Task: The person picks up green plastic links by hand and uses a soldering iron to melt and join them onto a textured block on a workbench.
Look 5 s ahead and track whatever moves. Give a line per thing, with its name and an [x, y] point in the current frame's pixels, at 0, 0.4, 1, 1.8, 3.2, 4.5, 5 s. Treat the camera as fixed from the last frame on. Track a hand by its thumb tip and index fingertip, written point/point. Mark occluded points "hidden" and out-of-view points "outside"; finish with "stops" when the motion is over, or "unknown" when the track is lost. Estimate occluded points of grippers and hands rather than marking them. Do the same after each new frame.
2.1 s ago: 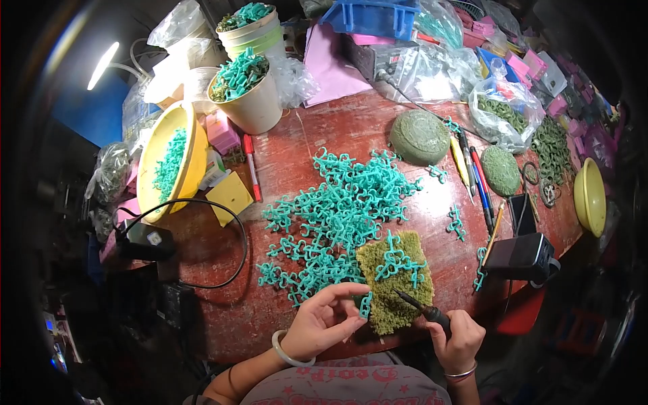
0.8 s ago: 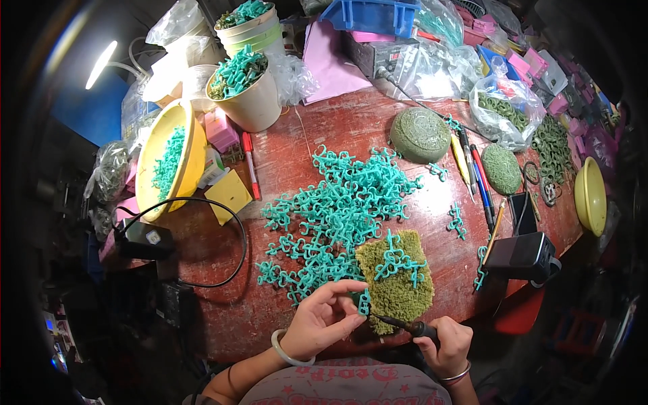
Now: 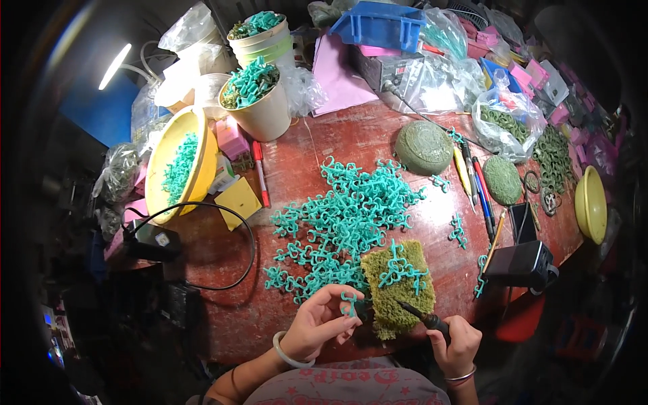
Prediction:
black soldering iron: [430, 321] [432, 320] [429, 319] [428, 318] [396, 300] [393, 298] [386, 300]
teal plastic link: hidden hidden hidden [305, 278] [354, 308] [362, 307] [361, 305]
left hand: [354, 318]/[357, 294] [320, 282]/[315, 281] [323, 266]/[320, 263] [300, 288]/[284, 276] [341, 320]/[349, 302] [357, 321]/[362, 294] [353, 315]/[348, 283]
right hand: [423, 331]/[444, 327] [427, 329]/[446, 327] [425, 328]/[444, 327] [425, 328]/[444, 326] [379, 320]/[395, 305] [377, 320]/[392, 312] [375, 318]/[390, 310]

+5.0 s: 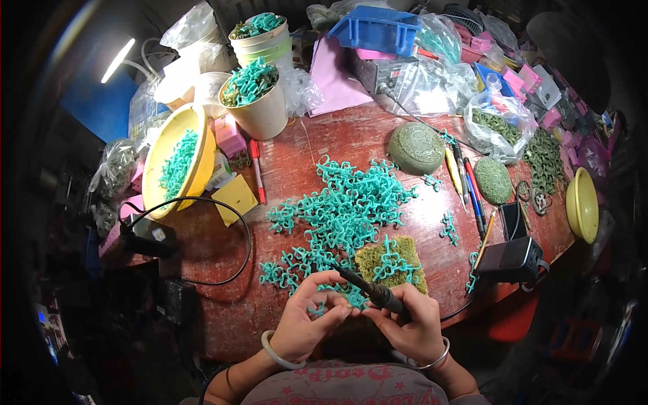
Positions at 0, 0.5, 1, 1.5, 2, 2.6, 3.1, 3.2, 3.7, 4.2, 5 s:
black soldering iron: [379, 295] [374, 298] [369, 298] [367, 300] [363, 307] [360, 311] [361, 310] [363, 310] [391, 294] [436, 321] [408, 327]
teal plastic link: [354, 300] [354, 300] [351, 301] [352, 304] hidden hidden hidden hidden [340, 299] [357, 296] [357, 304]
left hand: [347, 309]/[342, 278] [347, 305]/[342, 278] [343, 302]/[340, 276] [349, 306]/[350, 278] [349, 317]/[355, 298] [341, 316]/[345, 303] [345, 306]/[344, 299] [342, 299]/[340, 298] [331, 301]/[324, 296] [354, 313]/[347, 297] [358, 320]/[358, 297]
right hand: [369, 312]/[383, 304] [368, 310]/[381, 304] [369, 310]/[380, 303] [373, 307]/[380, 301] [374, 311]/[382, 305] [373, 318]/[376, 309] [374, 317]/[378, 309] [374, 316]/[379, 308] [376, 313]/[391, 300] [430, 331]/[449, 325] [400, 336]/[419, 330]

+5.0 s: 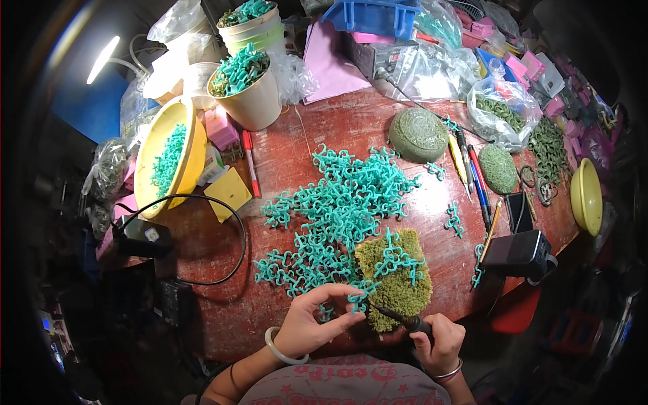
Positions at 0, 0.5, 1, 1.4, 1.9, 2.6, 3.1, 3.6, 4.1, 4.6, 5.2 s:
black soldering iron: [412, 323] [410, 322] [437, 322] [410, 325] [404, 324] [432, 322] [434, 318] stops
teal plastic link: [358, 301] [358, 301] [357, 301] [357, 301] [357, 301] [355, 300] [354, 299] [358, 297] [351, 296] [332, 300] hidden
left hand: [359, 318]/[359, 294] [360, 319]/[359, 295] [359, 318]/[358, 295] [359, 319]/[359, 295] [359, 320]/[359, 296] [358, 317]/[358, 293] [356, 318]/[356, 291] [355, 317]/[352, 287] [357, 317]/[354, 284] [350, 314]/[345, 294] [351, 287]/[346, 281]
right hand: [404, 333]/[423, 326] [401, 331]/[422, 326] [425, 329]/[442, 325] [403, 335]/[423, 328] [398, 334]/[417, 328] [423, 332]/[441, 327] [425, 327]/[447, 323] [425, 325]/[447, 321] [426, 325]/[448, 321] [426, 324]/[444, 320] [426, 322]/[442, 319]

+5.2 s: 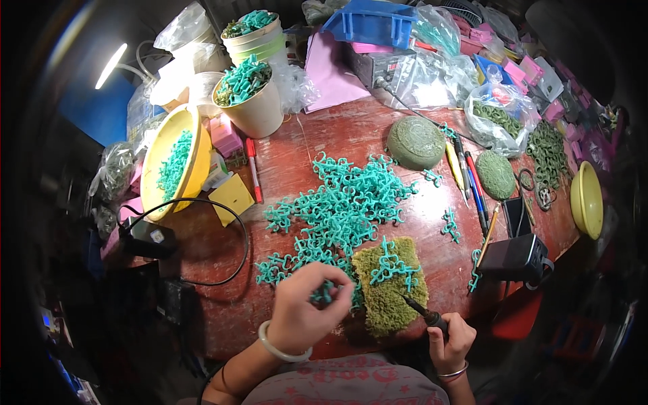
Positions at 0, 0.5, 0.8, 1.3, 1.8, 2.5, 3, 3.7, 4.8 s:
black soldering iron: [432, 318] [431, 317] [431, 316] [431, 317] [428, 316] [431, 322] [417, 324] [412, 323] [409, 325]
teal plastic link: hidden [336, 302] [340, 297] [333, 290] [335, 300] [359, 305] stops
left hand: [350, 289]/[344, 283] [325, 313]/[319, 305] [330, 313]/[335, 286] [323, 304]/[322, 265] [327, 313]/[330, 273] [356, 316]/[365, 294] stops
right hand: [423, 326]/[440, 324] [423, 324]/[440, 323] [423, 324]/[440, 322] [422, 323]/[439, 323] [422, 323]/[438, 323] [423, 330]/[444, 327] [408, 333]/[428, 329] stops

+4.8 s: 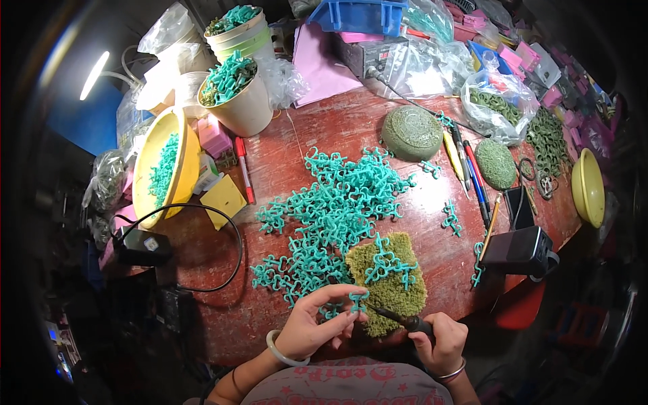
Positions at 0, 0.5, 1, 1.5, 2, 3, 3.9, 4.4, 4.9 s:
black soldering iron: [411, 323] [408, 322] [424, 322] [426, 315] stops
teal plastic link: [358, 302] [359, 303] [360, 302] [358, 301] [357, 299] [360, 299] [352, 295] [351, 296] [344, 301]
left hand: [353, 315]/[363, 289] [354, 316]/[361, 291] [354, 315]/[362, 290] [353, 314]/[359, 288] [353, 313]/[358, 286] [353, 315]/[356, 285] [351, 310]/[352, 279] stops
right hand: [405, 333]/[426, 326] [399, 332]/[421, 327] [413, 333]/[432, 327] [421, 325]/[444, 321] stops

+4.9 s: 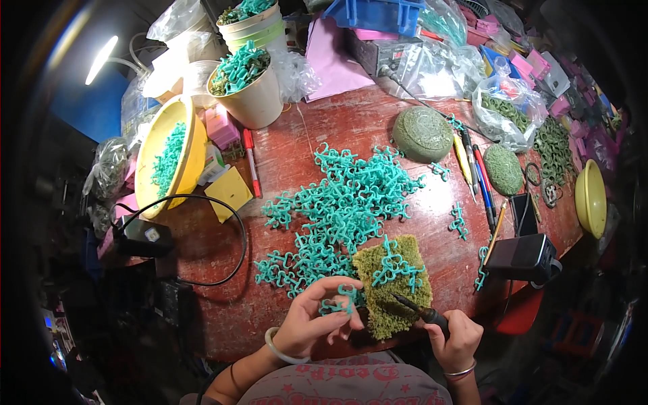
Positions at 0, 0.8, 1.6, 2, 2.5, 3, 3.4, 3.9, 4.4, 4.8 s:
black soldering iron: [427, 315] [426, 315] [429, 312] [428, 312] [429, 314] [433, 312] [418, 310] [417, 306] [408, 311] [426, 310]
left hand: [347, 315]/[354, 282] [331, 281]/[333, 273] [302, 281]/[301, 274] [310, 300]/[319, 298] [272, 251]/[271, 248] [296, 232]/[301, 225] [280, 250]/[280, 243] [285, 246]/[288, 240] [276, 276]/[272, 267] [349, 322]/[344, 313]
right hand: [421, 324]/[444, 321] [421, 323]/[441, 321] [423, 321]/[442, 319] [425, 322]/[442, 318] [421, 322]/[441, 319] [426, 321]/[443, 319] [416, 322]/[437, 324] [412, 318]/[430, 317] [404, 322]/[426, 323] [422, 320]/[441, 317]

